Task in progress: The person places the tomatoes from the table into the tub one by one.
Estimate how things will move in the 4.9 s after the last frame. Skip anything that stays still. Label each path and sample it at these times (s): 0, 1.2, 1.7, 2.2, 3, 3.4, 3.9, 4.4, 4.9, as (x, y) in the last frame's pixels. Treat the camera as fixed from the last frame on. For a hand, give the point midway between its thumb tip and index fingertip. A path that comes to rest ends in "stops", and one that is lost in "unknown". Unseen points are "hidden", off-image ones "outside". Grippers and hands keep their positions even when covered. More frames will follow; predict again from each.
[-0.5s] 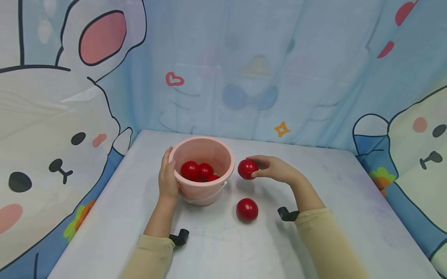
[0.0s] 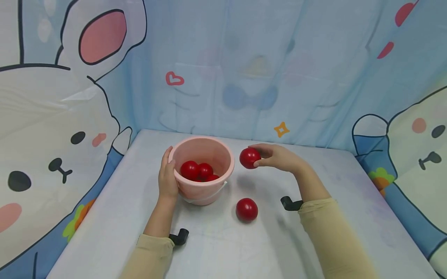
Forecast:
red tomato: (250, 157) (230, 137) (205, 141) (193, 146) (196, 156) (201, 158) (210, 165) stops
right hand: (262, 156) (243, 135) (218, 138) (207, 145) (208, 155) (209, 153) (213, 145) (249, 151) (259, 191)

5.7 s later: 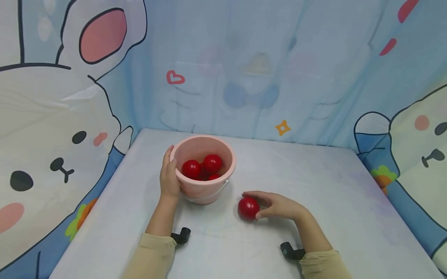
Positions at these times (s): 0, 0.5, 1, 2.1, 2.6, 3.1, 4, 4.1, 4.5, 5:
red tomato: (248, 208) (248, 207) (248, 207) (256, 170) (252, 150) (236, 145) (208, 140) (205, 141) (193, 152) (191, 156)
right hand: (260, 202) (260, 202) (260, 202) (268, 166) (266, 147) (249, 141) (221, 139) (218, 139) (206, 150) (202, 153)

